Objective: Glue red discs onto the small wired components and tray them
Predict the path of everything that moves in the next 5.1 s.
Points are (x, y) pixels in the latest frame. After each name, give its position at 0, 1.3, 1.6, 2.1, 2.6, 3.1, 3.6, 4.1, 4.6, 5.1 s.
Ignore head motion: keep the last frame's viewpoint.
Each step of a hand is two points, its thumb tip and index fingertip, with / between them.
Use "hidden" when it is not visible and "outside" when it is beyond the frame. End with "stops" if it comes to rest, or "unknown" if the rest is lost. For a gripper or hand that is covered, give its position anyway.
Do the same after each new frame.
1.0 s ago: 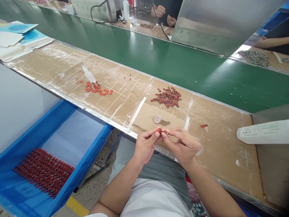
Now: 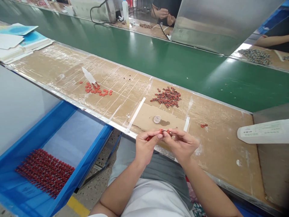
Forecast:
red disc: (161, 131) (170, 135) (168, 134) (169, 135) (183, 136) (210, 134) (207, 130) stops
small red wired component: (168, 131) (176, 135) (174, 133) (175, 134) (190, 136) (214, 135) (210, 129) stops
handful of red discs: (149, 138) (155, 141) (154, 140) (154, 141) (154, 140) (153, 139) (157, 140) (157, 141) stops
left hand: (162, 136)/(160, 132) (168, 138)/(166, 135) (167, 138)/(165, 133) (168, 140)/(165, 136) (164, 137)/(162, 130) (152, 131)/(159, 127) (155, 130)/(165, 127) (154, 132)/(166, 128) (154, 131)/(167, 129) (158, 132)/(168, 130)
right hand: (164, 134)/(169, 130) (169, 134)/(173, 131) (169, 135)/(175, 132) (169, 135)/(174, 133) (182, 137)/(190, 135) (210, 135)/(216, 131) (211, 134)/(215, 130) (162, 152)/(160, 146) (163, 150)/(161, 146) (172, 149)/(176, 146)

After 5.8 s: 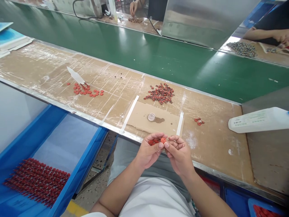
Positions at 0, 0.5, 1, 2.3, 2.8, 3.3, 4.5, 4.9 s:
red disc: (163, 140) (154, 134) (152, 131) (151, 131) (151, 131) (150, 129) (148, 127) (150, 129)
small red wired component: hidden hidden hidden (174, 103) (170, 112) (158, 110) (159, 110) (158, 126)
handful of red discs: (153, 142) (146, 139) (141, 138) hidden hidden hidden (138, 134) (140, 138)
left hand: (163, 144)/(162, 135) (155, 135)/(155, 130) (150, 133)/(151, 128) (150, 132)/(150, 128) (150, 132)/(150, 128) (149, 131)/(148, 127) (146, 128)/(147, 124) (149, 131)/(150, 126)
right hand: (165, 143)/(169, 140) (168, 121)/(171, 121) (171, 102)/(172, 100) (174, 104)/(172, 102) (169, 113)/(168, 110) (158, 112)/(158, 109) (159, 113)/(160, 108) (158, 131)/(160, 125)

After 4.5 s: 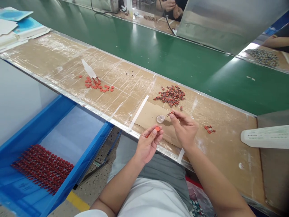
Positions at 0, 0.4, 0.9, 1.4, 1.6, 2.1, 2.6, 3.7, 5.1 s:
red disc: (158, 129) (161, 133) (162, 133) (161, 134) (161, 134) (164, 136) (164, 134) (168, 134) (216, 140)
small red wired component: (171, 113) (171, 131) (169, 133) (167, 133) (167, 134) (171, 136) (170, 135) (175, 135) (224, 142)
handful of red discs: (147, 136) (150, 140) (150, 140) (150, 141) (149, 142) (152, 142) (152, 140) (155, 141) hidden
left hand: (156, 131)/(157, 126) (160, 134)/(161, 128) (160, 134)/(161, 130) (160, 135)/(160, 131) (160, 137)/(160, 131) (164, 139)/(163, 132) (163, 137)/(162, 134) (167, 138)/(166, 134) (153, 131)/(153, 129)
right hand: (171, 117)/(173, 111) (170, 135)/(173, 129) (168, 137)/(170, 132) (166, 138)/(168, 133) (165, 139)/(168, 134) (168, 139)/(171, 135) (167, 138)/(171, 134) (170, 138)/(176, 132) (216, 141)/(232, 137)

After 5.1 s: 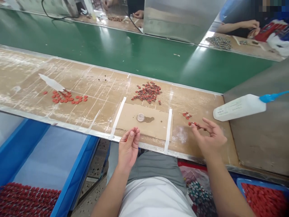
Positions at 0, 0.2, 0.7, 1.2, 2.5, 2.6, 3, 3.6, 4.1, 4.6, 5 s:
red disc: hidden hidden hidden hidden (144, 137) (142, 135) (141, 135) (139, 134) stops
small red wired component: (159, 102) (159, 102) (159, 102) (159, 102) (159, 102) (159, 102) (159, 101) (155, 111) (146, 110) (142, 113) (142, 113)
handful of red discs: hidden hidden (140, 138) (145, 142) hidden hidden hidden hidden hidden hidden hidden
left hand: (133, 132)/(133, 129) (134, 130)/(136, 128) (136, 128)/(146, 125) (140, 130)/(153, 127) (143, 137)/(145, 131) (140, 136)/(143, 130) (139, 136)/(141, 131) (137, 135)/(139, 131) stops
right hand: (192, 125)/(203, 118) (195, 123)/(203, 117) (195, 122)/(203, 115) (149, 149)/(148, 142) (152, 139)/(150, 133) (158, 122)/(159, 117) (159, 101)/(160, 98) (154, 112)/(154, 109) (146, 113)/(147, 108) (142, 115)/(141, 113) (142, 116)/(140, 113)

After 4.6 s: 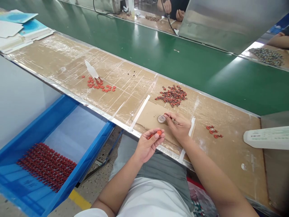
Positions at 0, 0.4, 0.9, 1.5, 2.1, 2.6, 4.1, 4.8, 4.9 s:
red disc: (159, 133) (159, 132) (158, 131) (162, 136) (162, 136) (161, 136) (166, 137) stops
small red wired component: (167, 115) (166, 115) (171, 114) (169, 135) (167, 135) (167, 135) (171, 138) (176, 138) (175, 137)
left hand: (159, 134)/(159, 129) (158, 135)/(159, 129) (157, 132)/(157, 128) (160, 136)/(160, 131) (160, 136)/(160, 131) (160, 137)/(160, 132) (165, 140)/(163, 137) (168, 140)/(167, 138) (167, 139)/(166, 136)
right hand: (167, 117)/(165, 114) (166, 118)/(164, 115) (171, 118)/(172, 114) (168, 140)/(172, 135) (167, 139)/(169, 136) (166, 139)/(169, 136) (167, 140)/(172, 137) (171, 138)/(176, 138) (170, 137)/(175, 137)

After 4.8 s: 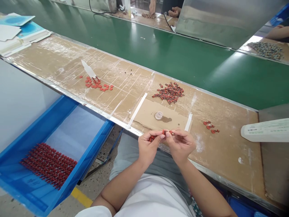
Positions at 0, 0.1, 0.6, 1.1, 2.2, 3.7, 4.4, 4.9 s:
red disc: (163, 132) (162, 131) (163, 131) (162, 131) (217, 140) (220, 135) stops
small red wired component: (170, 132) (169, 131) (170, 131) (169, 131) (223, 141) (225, 134) stops
red disc: hidden hidden hidden hidden hidden (159, 142) (165, 138) (158, 132)
left hand: (164, 136)/(162, 133) (163, 134)/(161, 132) (163, 134)/(162, 132) (162, 134)/(161, 131) (158, 132)/(156, 128) (157, 129)/(172, 131) (163, 137)/(166, 132) (156, 132)/(157, 128)
right hand: (167, 133)/(171, 133) (166, 132)/(170, 132) (166, 132)/(171, 132) (164, 132)/(168, 131) (215, 140)/(223, 138) (161, 146)/(159, 139) (167, 144)/(165, 134) (177, 104)/(178, 103)

